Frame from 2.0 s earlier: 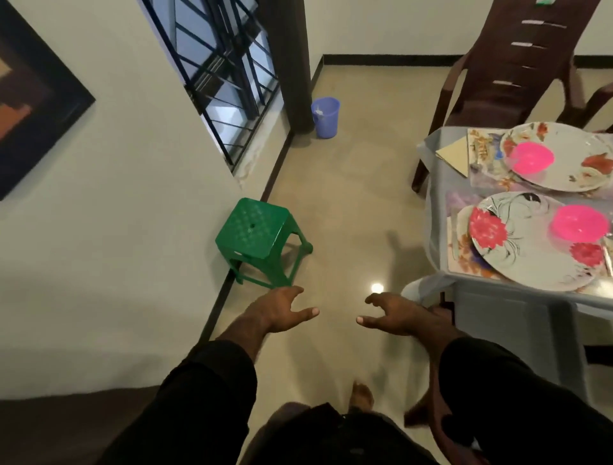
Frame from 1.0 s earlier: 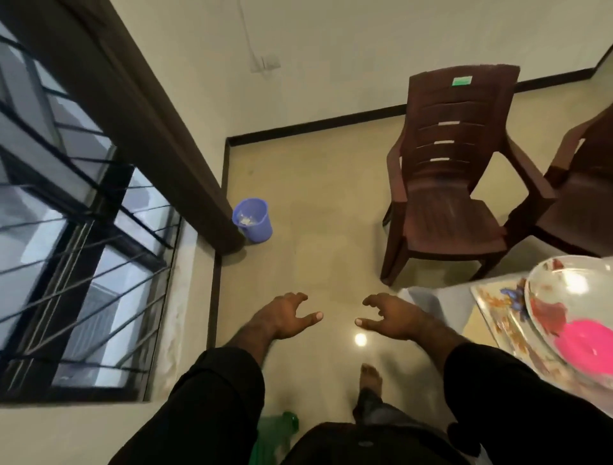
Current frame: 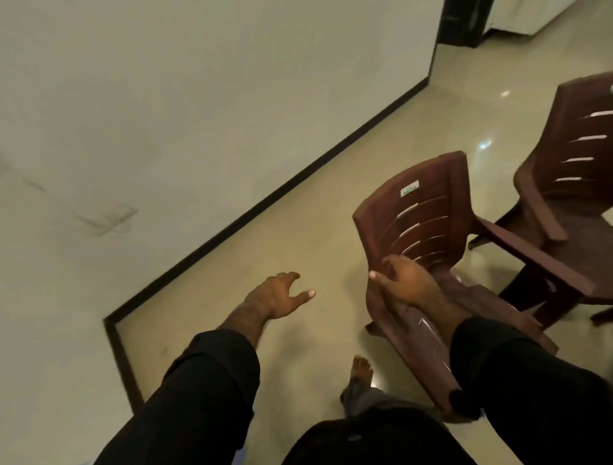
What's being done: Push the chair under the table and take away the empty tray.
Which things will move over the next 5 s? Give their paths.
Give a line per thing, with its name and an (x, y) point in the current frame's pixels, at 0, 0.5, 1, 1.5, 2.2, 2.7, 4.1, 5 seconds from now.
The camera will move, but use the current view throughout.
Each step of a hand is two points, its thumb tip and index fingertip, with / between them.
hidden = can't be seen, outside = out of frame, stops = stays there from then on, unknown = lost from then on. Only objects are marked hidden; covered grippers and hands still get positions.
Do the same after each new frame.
brown plastic armchair: (436, 278) (436, 278) (436, 278) (443, 296) (447, 307) (470, 324) (502, 372) (507, 376)
left hand: (314, 292)/(296, 276) (361, 171)/(355, 166) (394, 146)/(402, 145) (434, 152)/(436, 154) (433, 175)/(438, 180) (459, 190)/(458, 187) (467, 229)/(476, 236) (467, 230)/(475, 238)
right hand: (369, 274)/(384, 268) (411, 179)/(423, 184) (393, 183)/(403, 201) (419, 175)/(417, 198) (396, 193)/(384, 206) (420, 218)/(405, 232) (426, 271)/(429, 281) (425, 274)/(427, 284)

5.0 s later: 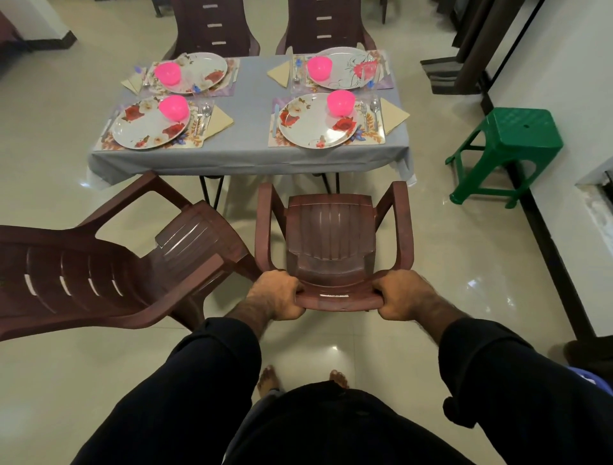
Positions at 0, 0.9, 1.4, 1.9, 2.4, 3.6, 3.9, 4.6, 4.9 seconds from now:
brown plastic armchair: (144, 268) (144, 268) (144, 268) (131, 267) (136, 258) (157, 245) (152, 243) (140, 240) (136, 242)
left hand: (302, 304)/(297, 297) (264, 298)/(249, 279) (89, 285)/(81, 279) outside outside (52, 298)/(68, 286) (51, 293)/(60, 284) (50, 291)/(56, 284) (51, 296)/(57, 288)
right hand: (382, 306)/(382, 301) (302, 303)/(311, 283) (146, 287)/(170, 266) outside/(29, 310) outside/(15, 322) (104, 301)/(111, 296) (104, 294)/(110, 292) (114, 290)/(121, 289) (110, 295)/(115, 295)

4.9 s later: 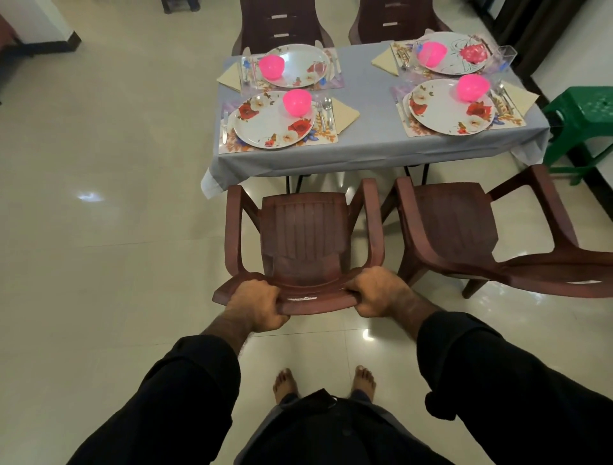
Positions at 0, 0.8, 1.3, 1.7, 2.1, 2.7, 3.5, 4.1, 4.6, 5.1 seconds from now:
left hand: (287, 310)/(275, 301) (282, 317)/(277, 304) (283, 318)/(274, 308) (282, 317)/(274, 309) (288, 322)/(279, 305) (292, 305)/(273, 294) (106, 286)/(125, 282) (67, 192)/(81, 209) (90, 125)/(95, 136) (122, 61)/(125, 62)
right hand: (359, 301)/(357, 302) (353, 309)/(353, 305) (352, 310)/(350, 305) (354, 310)/(353, 305) (352, 313)/(350, 303) (330, 301)/(339, 280) (167, 288)/(197, 272) (128, 199)/(150, 196) (117, 127)/(140, 124) (138, 64)/(163, 60)

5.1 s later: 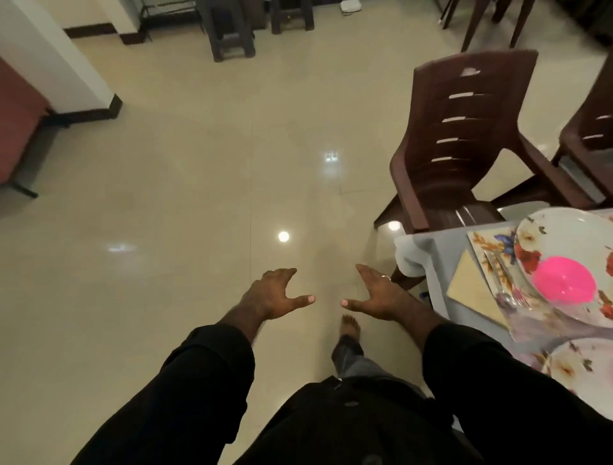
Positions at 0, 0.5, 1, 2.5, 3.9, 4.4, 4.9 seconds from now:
left hand: (313, 297)/(293, 268) (296, 151)/(280, 144) (311, 71)/(304, 72) outside/(553, 2) outside outside outside
right hand: (341, 302)/(358, 263) (318, 152)/(333, 133) (331, 82)/(352, 76) (555, 12)/(578, 27) outside outside outside

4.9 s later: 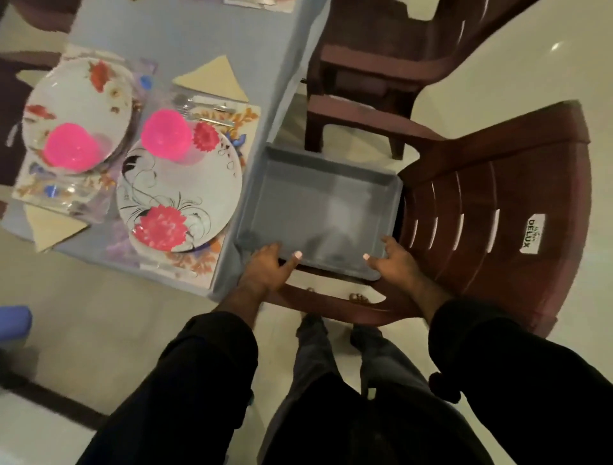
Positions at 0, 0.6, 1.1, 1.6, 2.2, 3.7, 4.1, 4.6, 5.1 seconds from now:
grey plastic tray: (321, 213) (326, 215) (356, 203) (400, 164) (300, 212) outside outside outside outside
left hand: (301, 248)/(281, 249) (287, 205)/(260, 201) (303, 189)/(283, 201) (322, 167)/(296, 178) (175, 293)/(154, 314) outside outside outside outside
right hand: (361, 257)/(380, 239) (376, 230)/(402, 228) (433, 210)/(434, 214) (527, 172)/(530, 168) (447, 168)/(449, 158) outside outside/(47, 463) outside outside

